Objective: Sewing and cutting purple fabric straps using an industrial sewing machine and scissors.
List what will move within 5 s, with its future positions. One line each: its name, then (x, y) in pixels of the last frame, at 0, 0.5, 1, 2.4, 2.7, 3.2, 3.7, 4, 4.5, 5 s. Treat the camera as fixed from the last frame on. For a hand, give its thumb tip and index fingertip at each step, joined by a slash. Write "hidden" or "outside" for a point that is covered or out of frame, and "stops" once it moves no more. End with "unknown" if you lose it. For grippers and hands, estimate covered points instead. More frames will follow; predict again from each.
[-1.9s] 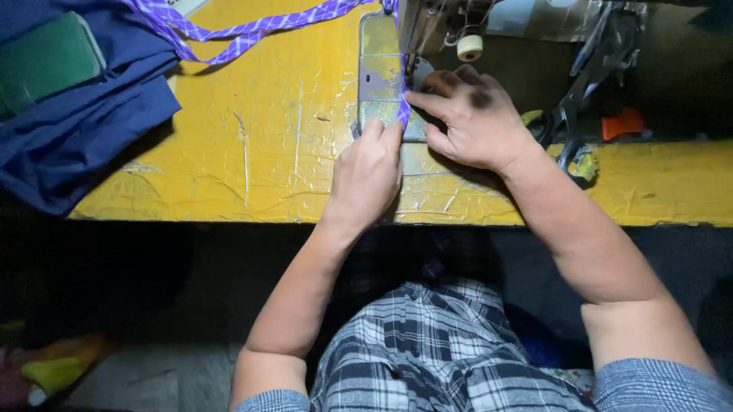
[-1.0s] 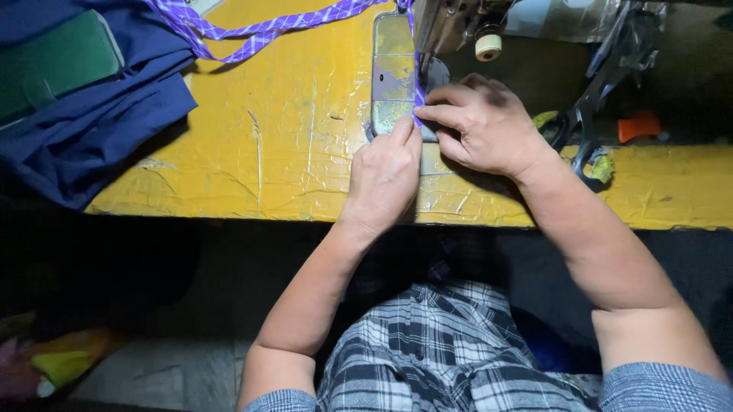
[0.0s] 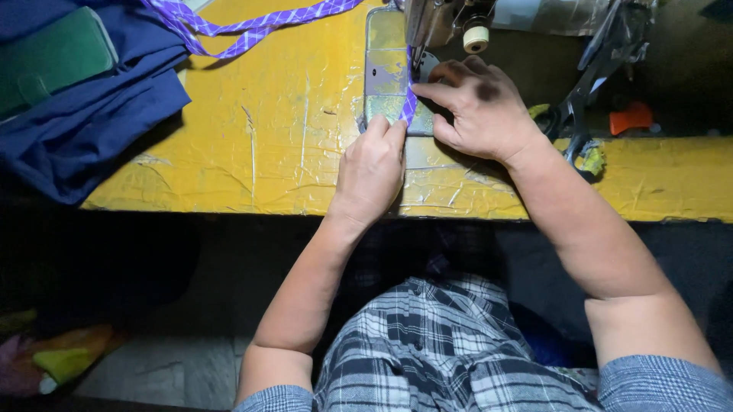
left hand: (395, 145)/(400, 131) (403, 142)/(405, 134) (408, 127)/(409, 121) (405, 131)/(410, 116) (411, 133)/(413, 123) (401, 143)/(398, 138) (395, 144)/(397, 138) (405, 136)/(406, 135) (394, 139)/(400, 131) (399, 140)/(401, 132)
right hand: (437, 111)/(415, 86) (432, 120)/(407, 108) (432, 115)/(413, 94) (437, 117)/(414, 96) (437, 112)/(415, 88) (438, 114)/(415, 91) (436, 116)/(414, 99) (441, 113)/(414, 92) (440, 110)/(416, 87) (434, 120)/(413, 104)

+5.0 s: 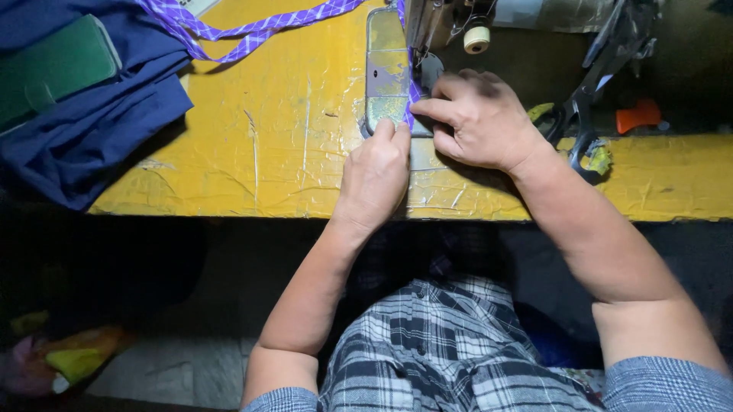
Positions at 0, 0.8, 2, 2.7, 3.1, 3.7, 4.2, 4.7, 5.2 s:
left hand: (401, 142)/(402, 134) (404, 139)/(408, 126) (409, 133)/(409, 128) (400, 144)/(405, 126) (402, 157)/(405, 129) (405, 139)/(408, 125) (401, 146)/(402, 132) (396, 144)/(399, 136) (406, 130)/(410, 112)
right hand: (435, 122)/(414, 106) (442, 115)/(413, 96) (441, 119)/(413, 98) (444, 113)/(414, 89) (441, 114)/(414, 89) (441, 119)/(414, 102) (443, 112)/(414, 88) (438, 122)/(413, 105) (443, 118)/(414, 101)

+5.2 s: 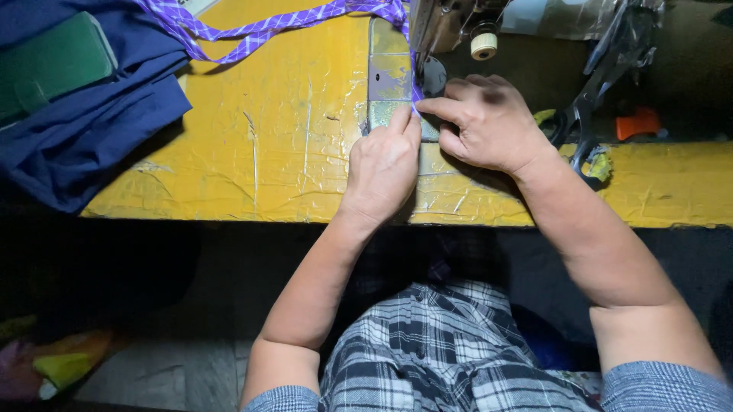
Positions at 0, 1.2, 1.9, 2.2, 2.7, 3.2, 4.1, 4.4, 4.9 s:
left hand: (409, 133)/(413, 115) (402, 149)/(405, 137) (405, 136)/(410, 126) (400, 147)/(405, 132) (399, 149)/(402, 140) (407, 141)/(411, 134) (404, 151)/(404, 142) (402, 149)/(404, 141) (408, 137)/(411, 124)

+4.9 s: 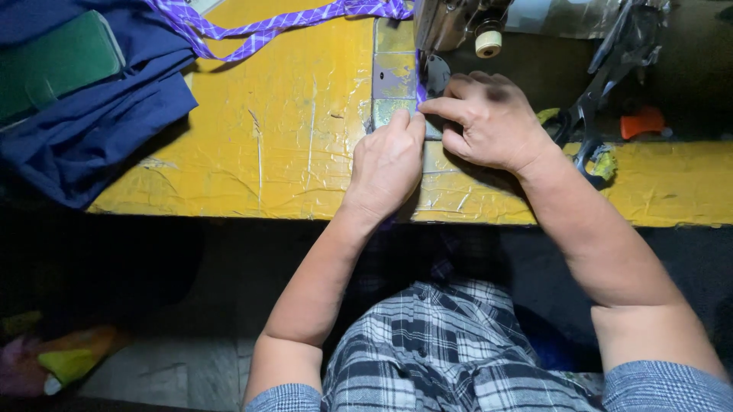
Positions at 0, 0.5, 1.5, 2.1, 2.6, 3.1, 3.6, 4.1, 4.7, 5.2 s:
left hand: (412, 136)/(415, 122) (404, 155)/(409, 123) (415, 138)/(416, 128) (410, 151)/(412, 131) (412, 148)/(411, 141) (414, 142)/(418, 131) (405, 154)/(408, 131) (410, 152)/(411, 141) (413, 143)/(417, 125) (405, 155)/(408, 136)

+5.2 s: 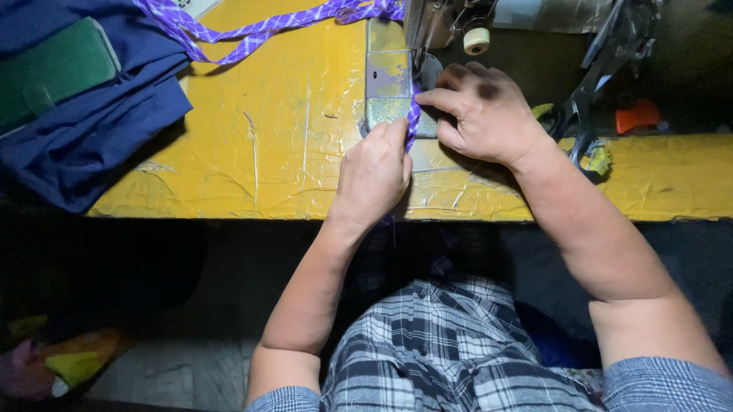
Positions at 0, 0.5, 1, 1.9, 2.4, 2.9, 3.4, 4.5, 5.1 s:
left hand: (400, 153)/(401, 134) (412, 149)/(406, 136) (403, 144)/(409, 129) (405, 142)/(404, 129) (400, 150)/(408, 136) (403, 152)/(412, 134) (408, 140)/(416, 120) (391, 145)/(400, 120) (386, 146)/(394, 128)
right hand: (443, 117)/(418, 97) (440, 121)/(414, 104) (442, 120)/(415, 101) (416, 120)/(413, 108) (416, 124)/(419, 122) (429, 129)/(422, 123) (429, 124)/(417, 110) (429, 114)/(415, 85) (461, 123)/(482, 127)

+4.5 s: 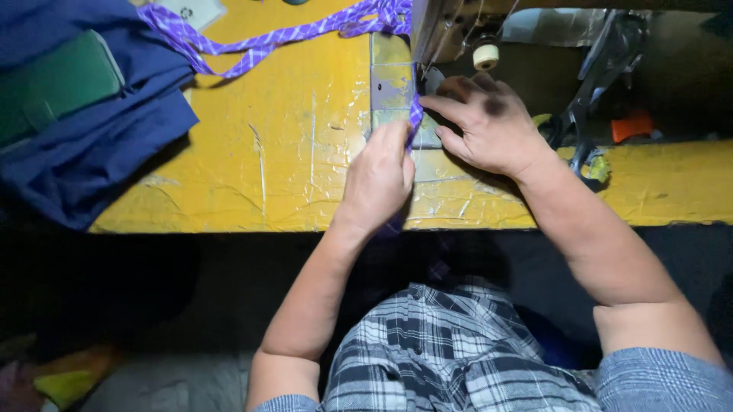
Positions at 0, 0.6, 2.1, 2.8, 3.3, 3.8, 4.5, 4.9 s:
left hand: (400, 155)/(408, 131) (394, 156)/(401, 138) (410, 151)/(416, 132) (410, 136)/(412, 125) (406, 155)/(406, 149) (412, 155)/(414, 143) (411, 146)/(410, 135) (407, 155)/(408, 146)
right hand: (437, 124)/(423, 97) (468, 133)/(488, 137) (444, 135)/(414, 116) (445, 124)/(420, 100) (443, 122)/(421, 97) (448, 132)/(425, 116) (443, 127)/(421, 98) (443, 131)/(420, 105)

